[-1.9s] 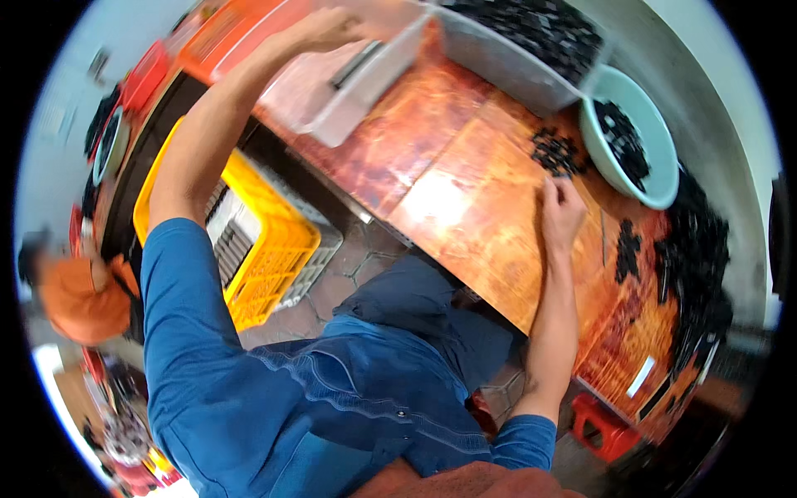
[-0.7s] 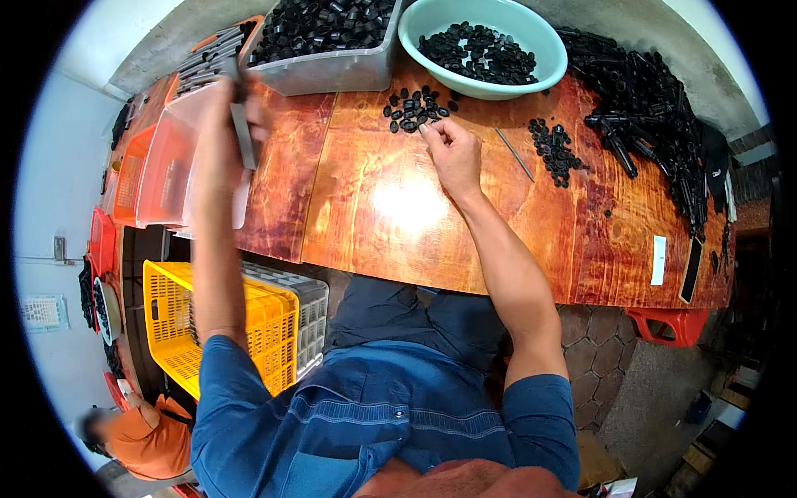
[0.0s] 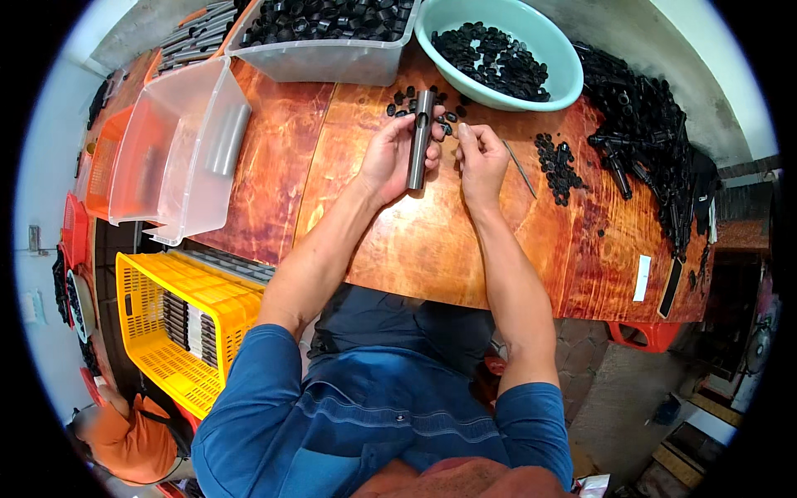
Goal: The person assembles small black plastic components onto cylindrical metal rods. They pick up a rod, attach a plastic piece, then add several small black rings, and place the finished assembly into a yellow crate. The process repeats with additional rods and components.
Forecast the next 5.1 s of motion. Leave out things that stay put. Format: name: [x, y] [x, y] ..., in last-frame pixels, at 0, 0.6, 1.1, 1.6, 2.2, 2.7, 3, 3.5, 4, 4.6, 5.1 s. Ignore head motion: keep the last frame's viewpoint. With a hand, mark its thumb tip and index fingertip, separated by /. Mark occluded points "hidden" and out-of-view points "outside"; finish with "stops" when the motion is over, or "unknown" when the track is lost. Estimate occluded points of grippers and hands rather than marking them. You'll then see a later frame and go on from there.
gray metal tube with oval hole: [421, 139] [418, 134] [425, 133] [432, 143] [426, 140] [413, 128] [410, 126] [402, 122] [399, 119] [421, 120] [446, 115]
long black plastic insert: hidden hidden [619, 173] [483, 192] [458, 194] [458, 199] [455, 201] [433, 191] [431, 187] [440, 182] [457, 186]
left hand: [411, 114]/[442, 112] [415, 109]/[439, 106] [418, 107]/[440, 101] [441, 127]/[451, 114] [424, 114]/[441, 110] [397, 104]/[414, 109] [391, 103]/[409, 105] [379, 103]/[406, 97] [375, 100]/[402, 89] [406, 111]/[438, 106] [444, 132]/[465, 130]
right hand: [461, 127]/[457, 140] [621, 149]/[626, 151] [615, 182]/[623, 178] [483, 217]/[495, 207] [458, 211]/[463, 203] [471, 212]/[457, 209] [465, 216]/[455, 211] [443, 225]/[448, 216] [441, 221]/[446, 215] [442, 209]/[451, 204] [456, 212]/[466, 202]

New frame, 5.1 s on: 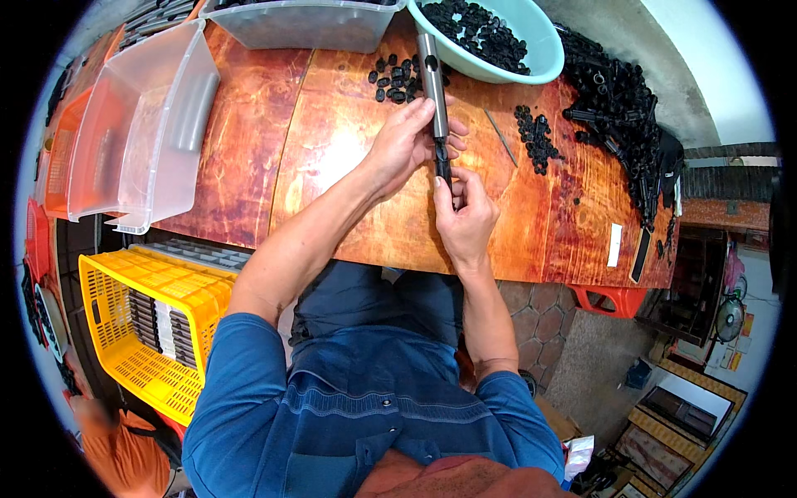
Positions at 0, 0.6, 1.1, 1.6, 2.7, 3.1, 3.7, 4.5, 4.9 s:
gray metal tube with oval hole: [433, 85] [483, 96] [494, 108] [494, 113] [352, 87] [327, 101] [379, 121] [360, 95] [361, 98]
long black plastic insert: [442, 156] [448, 181] [441, 184] [437, 181] [415, 137] [396, 127] [418, 157] [407, 129] [411, 136]
left hand: [432, 101]/[451, 100] [471, 159]/[487, 136] [470, 157]/[481, 150] [461, 152]/[476, 150] [322, 57]/[362, 55] [262, 73]/[304, 81] [317, 73]/[357, 91] [325, 62]/[343, 66] [326, 62]/[348, 68]
right hand: [440, 182]/[451, 172] [526, 124]/[521, 116] [500, 98]/[487, 94] [501, 103]/[487, 100] [418, 160]/[412, 148] [506, 115]/[476, 91] [471, 117]/[456, 91] [411, 138]/[406, 125] [404, 142]/[409, 126]

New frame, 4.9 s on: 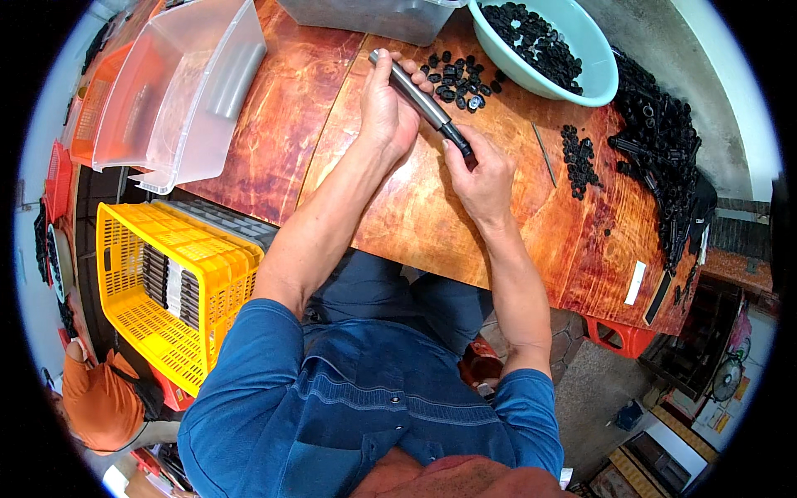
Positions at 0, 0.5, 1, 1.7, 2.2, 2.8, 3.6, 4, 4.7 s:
gray metal tube with oval hole: [411, 91] [434, 119] [442, 129] [452, 135] [440, 115] [445, 121] [453, 122] [475, 118] [490, 105]
long black plastic insert: [456, 138] [459, 174] [465, 181] [468, 187] [444, 172] [436, 173] [439, 179] hidden hidden
left hand: [380, 49]/[402, 58] [404, 63]/[425, 82] [421, 73]/[435, 92] [445, 84]/[449, 99] [421, 59]/[454, 73] [438, 60]/[468, 73] [438, 69]/[471, 85] [455, 84]/[485, 95] outside
right hand: [448, 143]/[456, 128] [507, 129]/[477, 113] [522, 129]/[486, 113] [525, 131]/[494, 115] [491, 134]/[506, 118] [415, 418]/[407, 387] [442, 153]/[458, 136] [463, 146]/[481, 131] [485, 129]/[498, 119]

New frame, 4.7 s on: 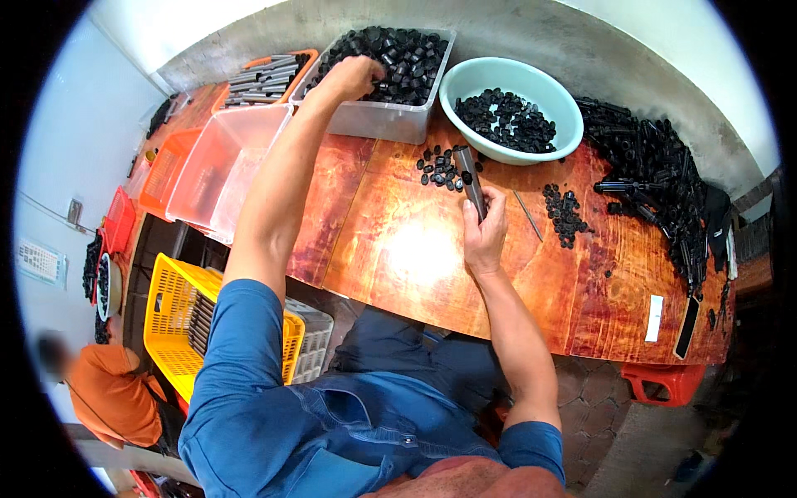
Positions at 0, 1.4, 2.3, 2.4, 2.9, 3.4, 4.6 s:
gray metal tube with oval hole: [471, 182] [454, 193] [457, 196] [457, 196] [450, 198] [446, 201] [454, 191]
round black end cap: hidden [419, 156] [415, 151] [418, 153] [425, 163] [423, 171] [438, 157]
left hand: [368, 89]/[379, 76] [411, 159]/[416, 144] [405, 151]/[416, 140] [406, 153]/[418, 142] [413, 157]/[426, 150] [415, 158]/[433, 155] [429, 162]/[456, 163]
right hand: [468, 202]/[480, 192] [457, 213]/[469, 199] [460, 214]/[470, 201] [459, 215]/[470, 202] [456, 217]/[466, 203] [454, 220]/[466, 204] [453, 207]/[462, 198]

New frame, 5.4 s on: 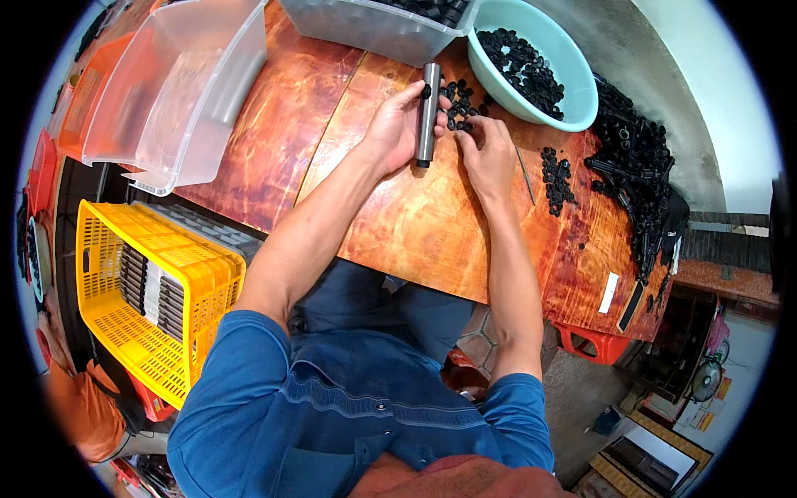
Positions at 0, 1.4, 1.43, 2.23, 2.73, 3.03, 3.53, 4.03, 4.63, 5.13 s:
gray metal tube with oval hole: [428, 115] [454, 141] [454, 142] [464, 159] [453, 161] [452, 163] [453, 169] [471, 183] [461, 181] [435, 170]
long black plastic insert: [422, 163] [434, 189] [434, 189] [440, 202] [431, 204] [432, 209] [422, 210] [437, 216] [420, 209] hidden
small oval black button: [464, 126] [477, 157] [477, 158] [479, 145] [471, 147] [466, 148] hidden hidden hidden hidden
left hand: [419, 82]/[444, 85] [455, 122]/[465, 113] [455, 123]/[466, 114] [470, 144]/[477, 130] [463, 136]/[469, 132] [452, 131]/[463, 130] [468, 148]/[475, 149] [482, 165]/[492, 167] [477, 169]/[487, 167] [437, 180]/[453, 155]
right hand: [464, 131]/[471, 121] [479, 162]/[485, 153] [480, 161]/[486, 151] [479, 154]/[487, 142] [460, 158]/[474, 143] [460, 157]/[477, 142] [482, 148]/[494, 135] [489, 151]/[493, 141] [487, 154]/[491, 144] [463, 162]/[457, 150]

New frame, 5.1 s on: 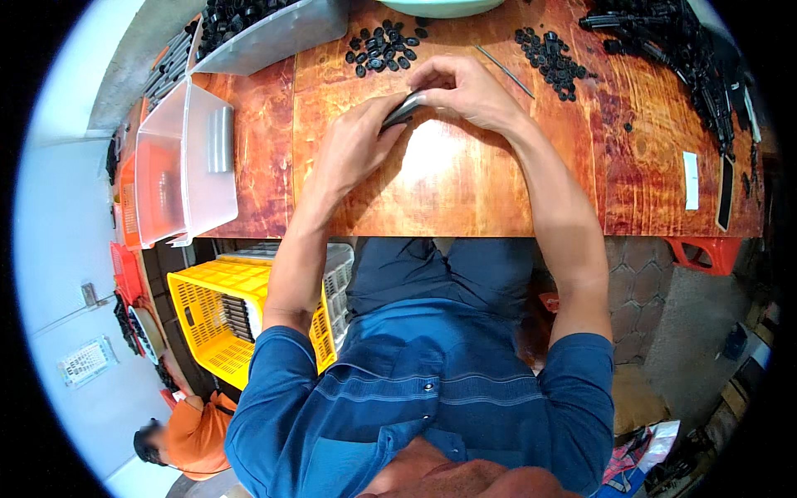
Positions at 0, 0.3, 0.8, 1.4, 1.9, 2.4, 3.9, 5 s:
gray metal tube with oval hole: [397, 116] [395, 123] [394, 128] [392, 131] [397, 138] [392, 122] [290, 203] [270, 299]
left hand: [405, 124]/[405, 93] [399, 136]/[400, 109] [396, 141]/[392, 116] [399, 141]/[396, 118] [403, 148]/[400, 124] [394, 133]/[388, 110] [271, 195]/[284, 186] [260, 292]/[252, 296]
right hand: [421, 94]/[412, 85] [416, 112]/[411, 104] [419, 116]/[415, 108] [386, 77]/[403, 81] [392, 80]/[404, 82] [391, 59]/[403, 73] [423, 66]/[428, 73] [439, 54]/[455, 63]

